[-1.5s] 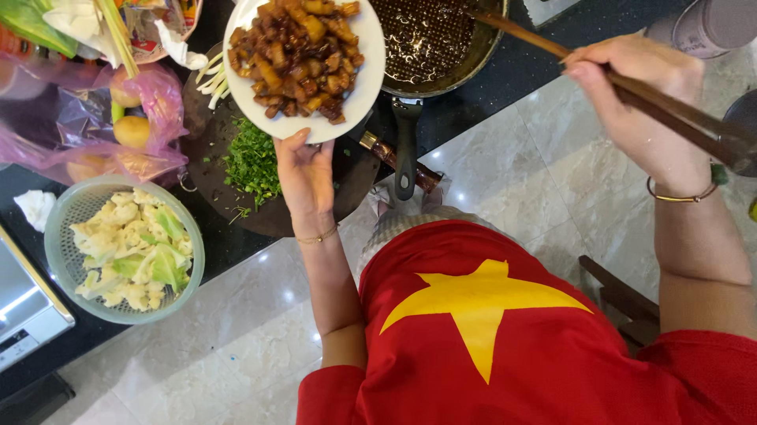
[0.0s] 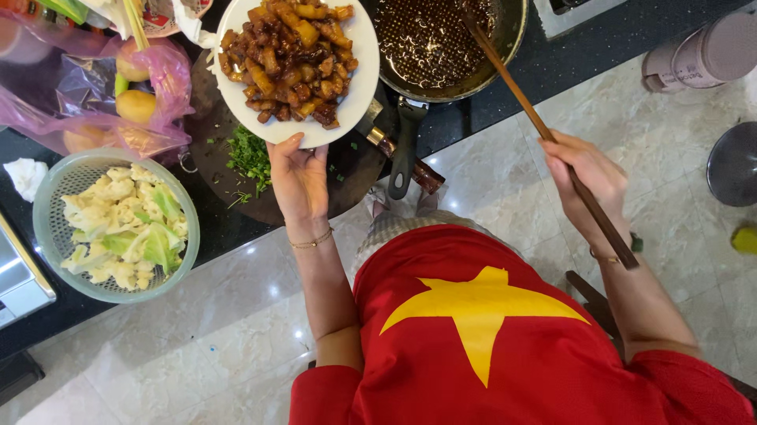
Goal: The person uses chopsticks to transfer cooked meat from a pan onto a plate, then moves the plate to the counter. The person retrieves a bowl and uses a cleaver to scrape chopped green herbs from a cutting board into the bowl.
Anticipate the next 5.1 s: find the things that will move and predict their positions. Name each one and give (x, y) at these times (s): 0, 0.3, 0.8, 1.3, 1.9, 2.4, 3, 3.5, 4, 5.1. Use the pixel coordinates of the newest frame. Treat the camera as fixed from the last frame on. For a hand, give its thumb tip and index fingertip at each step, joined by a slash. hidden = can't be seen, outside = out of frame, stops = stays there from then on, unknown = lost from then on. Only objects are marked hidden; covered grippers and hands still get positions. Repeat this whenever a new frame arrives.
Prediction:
white plate of cooked meat: (297, 66) (302, 65) (297, 66) (298, 66) (301, 65) (299, 67) (311, 61) (318, 60) (365, 47) (322, 52)
long wooden chopstick: (546, 137) (531, 120) (518, 93) (509, 85) (511, 85) (535, 76) (548, 58) (563, 57) (549, 121) (535, 85)
long wooden chopstick: (551, 136) (536, 117) (525, 91) (516, 82) (518, 82) (542, 72) (555, 54) (568, 52) (553, 115) (535, 75)
left hand: (295, 139)/(274, 108) (299, 137)/(277, 107) (293, 139)/(272, 107) (295, 140)/(274, 110) (297, 142)/(277, 113) (296, 142)/(276, 113) (304, 135)/(285, 105) (310, 134)/(293, 103) (345, 116)/(332, 84) (305, 135)/(293, 99)
right hand: (548, 152)/(551, 145) (534, 139)/(536, 132) (528, 101)/(521, 97) (526, 92)/(520, 87) (521, 85)/(516, 83) (551, 69)/(542, 71) (571, 38)/(556, 37) (583, 38)/(570, 35) (618, 146)/(604, 140) (731, 88)/(687, 99)

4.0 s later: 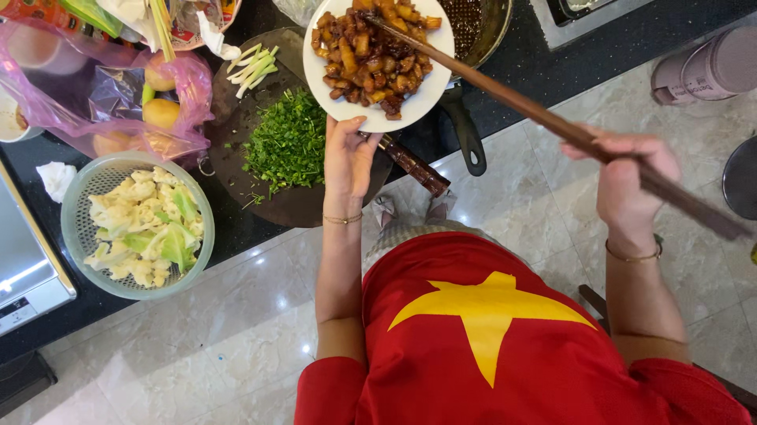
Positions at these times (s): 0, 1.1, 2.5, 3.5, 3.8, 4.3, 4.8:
white plate of cooked meat: (378, 57) (327, 70) (99, 197) (52, 145) (71, 116) (95, 84) (92, 93)
long wooden chopstick: (556, 128) (541, 94) (330, 179) (143, 165) (122, 160) (111, 145) (83, 165)
long wooden chopstick: (559, 122) (541, 84) (331, 172) (141, 159) (119, 155) (107, 139) (79, 157)
left hand: (357, 121)/(346, 92) (321, 138)/(309, 104) (144, 222)/(147, 202) (93, 169)/(92, 159) (101, 137)/(105, 129) (117, 106)/(120, 99) (110, 115)/(121, 109)
right hand: (623, 151)/(610, 145) (731, 97)/(689, 108) (392, 187)/(385, 196) (151, 154)/(155, 154) (127, 153)/(132, 153) (111, 138)/(118, 137) (77, 162)/(92, 156)

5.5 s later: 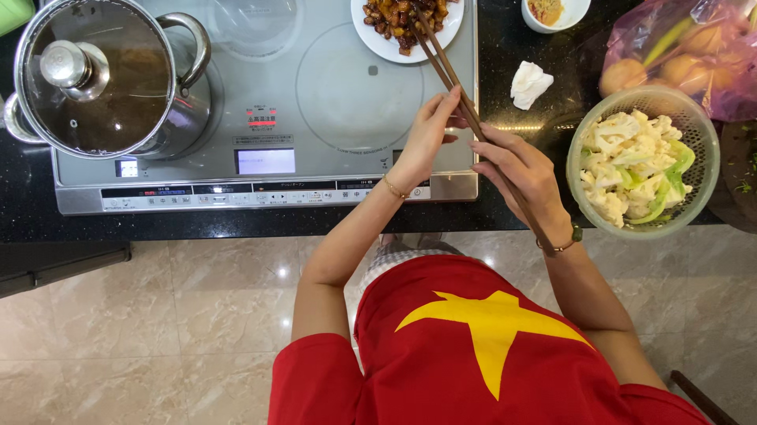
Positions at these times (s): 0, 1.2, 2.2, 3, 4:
long wooden chopstick: (473, 124) (400, 129) (393, 126) (378, 126) (387, 128)
long wooden chopstick: (483, 125) (512, 110) (512, 123) (499, 124) (502, 122)
left hand: (453, 91)/(459, 112) (413, 87)/(407, 104) (393, 80)/(404, 103) (376, 74)/(391, 91) (392, 73)/(402, 91)
right hand: (476, 166)/(477, 143) (520, 118)/(510, 108) (523, 136)/(510, 128) (499, 134)/(494, 129) (511, 132)/(498, 125)

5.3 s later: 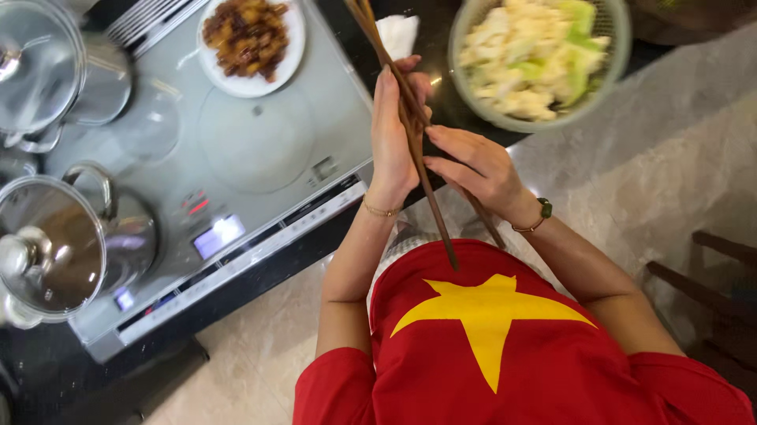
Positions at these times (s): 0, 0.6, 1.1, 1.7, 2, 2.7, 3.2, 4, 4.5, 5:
long wooden chopstick: (409, 130) outside outside outside outside outside outside (303, 140) (254, 118) (241, 132)
long wooden chopstick: (426, 128) outside outside outside outside outside outside (304, 136) (254, 116) (243, 131)
black frying pan: hidden hidden hidden outside outside outside (613, 20) (274, 153) (192, 159) (199, 150)
left hand: (385, 77)/(415, 65) (653, 51)/(657, 65) outside/(755, 7) outside outside outside (569, 153)/(553, 169) (374, 202)/(368, 219) (313, 209)/(306, 224) (305, 204)/(297, 217)
right hand: (435, 167)/(430, 157) (637, 193)/(641, 154) outside outside outside outside (639, 63)/(639, 34) (399, 119)/(376, 104) (362, 120)/(342, 100) (327, 142)/(313, 108)

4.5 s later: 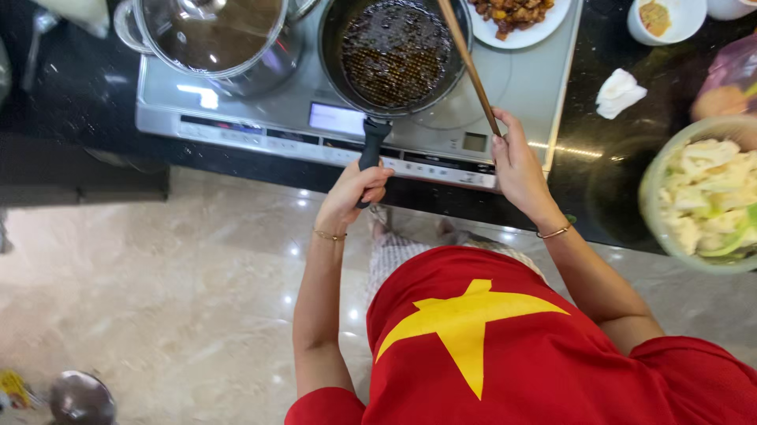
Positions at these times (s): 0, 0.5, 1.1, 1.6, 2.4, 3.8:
long wooden chopstick: (468, 65) (435, 64) (477, 52) (477, 52) hidden hidden
long wooden chopstick: (472, 64) (438, 65) (499, 67) (499, 67) hidden hidden
black frying pan: (395, 47) (396, 44) (459, 20) (459, 20) hidden hidden
left hand: (390, 170)/(372, 177) (385, 160)/(368, 164) (338, 153)/(368, 159) (505, 239)/(515, 241) outside outside
right hand: (493, 139)/(494, 111) (444, 129)/(461, 93) (433, 143)/(465, 105) (588, 315)/(601, 293) outside/(724, 422) outside

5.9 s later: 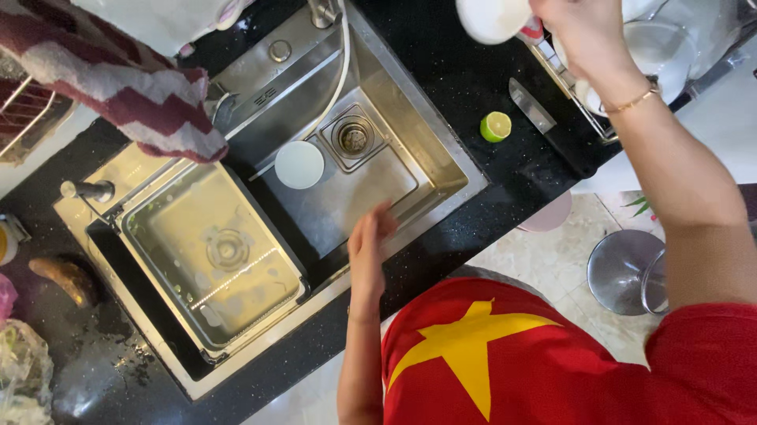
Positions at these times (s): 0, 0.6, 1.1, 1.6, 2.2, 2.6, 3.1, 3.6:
small white bowl: (493, 14) (444, 138) (441, 123) (421, 159) (429, 174) (426, 173) (491, 84) hidden
small white bowl: hidden hidden hidden (501, 62) (433, 128) (409, 131) (371, 196) (369, 249)
left hand: (370, 216)/(389, 203) (425, 175)/(422, 147) (419, 155)/(417, 138) (396, 164)/(413, 150) (399, 178)/(413, 165) (392, 182)/(400, 167) (329, 225)/(356, 188) (327, 281)/(353, 240)
right hand: (537, 9)/outside (506, 96)/(491, 71) unknown

